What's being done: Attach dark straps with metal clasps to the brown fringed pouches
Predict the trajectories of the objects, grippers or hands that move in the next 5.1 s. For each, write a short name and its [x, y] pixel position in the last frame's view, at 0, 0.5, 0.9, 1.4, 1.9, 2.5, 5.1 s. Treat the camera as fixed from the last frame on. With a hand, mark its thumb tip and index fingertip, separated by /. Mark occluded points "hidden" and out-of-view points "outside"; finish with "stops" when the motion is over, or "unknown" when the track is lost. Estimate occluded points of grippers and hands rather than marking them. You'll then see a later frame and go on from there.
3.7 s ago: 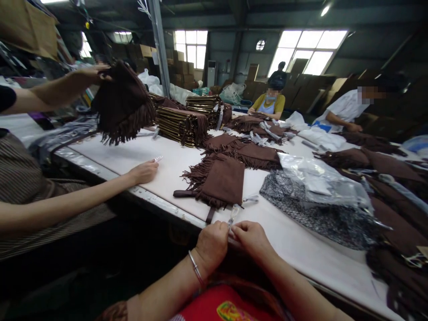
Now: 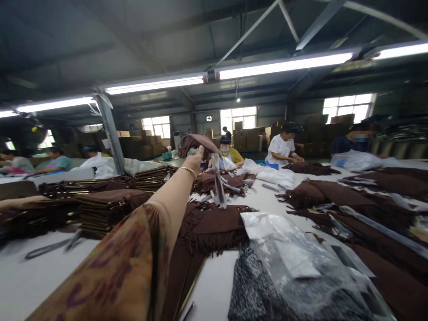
brown fringed pouch: [182, 276] [182, 276] outside hidden hidden hidden hidden

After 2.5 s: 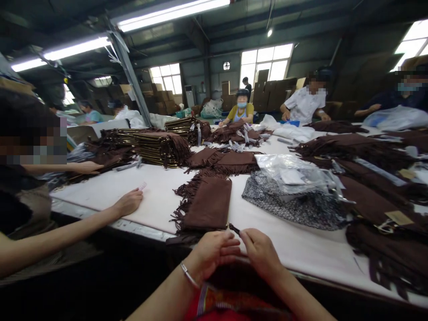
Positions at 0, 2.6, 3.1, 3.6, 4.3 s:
brown fringed pouch: [207, 203] hidden hidden hidden [204, 150]

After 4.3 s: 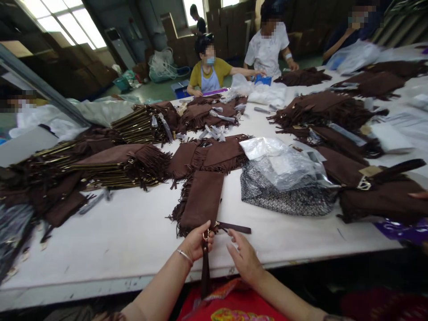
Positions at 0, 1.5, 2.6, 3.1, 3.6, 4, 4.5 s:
brown fringed pouch: [201, 201] [197, 203] hidden hidden hidden [192, 202] [189, 207]
small clear plastic sleeve: hidden hidden hidden hidden [279, 188] [224, 234] [212, 233]
left hand: [211, 222]/[216, 231] [222, 230]/[221, 227] unknown
right hand: [231, 245]/[229, 232] [221, 237]/[225, 245] [292, 169]/[292, 172] unknown

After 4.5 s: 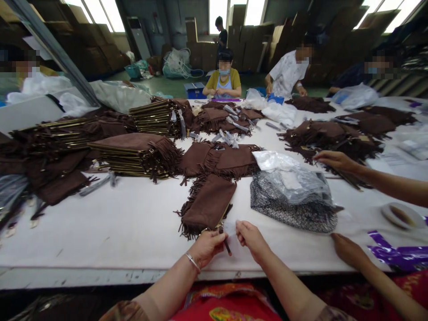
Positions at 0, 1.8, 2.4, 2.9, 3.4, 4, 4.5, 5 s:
small clear plastic sleeve: [230, 232] hidden hidden hidden [229, 258] [225, 259] [224, 258] [225, 263]

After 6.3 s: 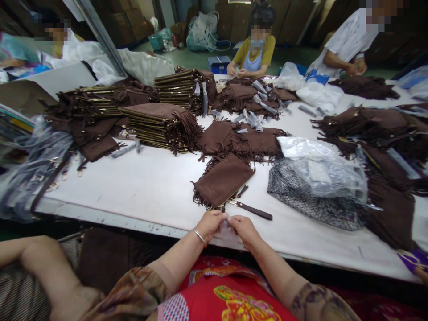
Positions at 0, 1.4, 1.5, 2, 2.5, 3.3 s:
small clear plastic sleeve: [225, 226] [220, 216] [218, 218] [217, 221] hidden hidden
left hand: [230, 213]/[226, 218] [220, 214]/[220, 220] [218, 217]/[220, 223] [216, 223]/[219, 227] stops
right hand: [229, 218]/[229, 226] [224, 218]/[218, 215] [222, 217]/[218, 217] [219, 218]/[216, 218] [219, 222]/[220, 223] [220, 221]/[216, 222]

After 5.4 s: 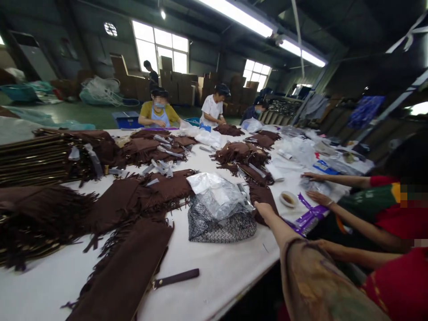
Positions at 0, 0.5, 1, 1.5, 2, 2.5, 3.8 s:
brown fringed pouch: hidden hidden [127, 275] [116, 289] [119, 289] [120, 288] [117, 296]
right hand: [256, 203]/[255, 206] [258, 210]/[258, 212] [250, 232]/[251, 237] outside outside outside outside

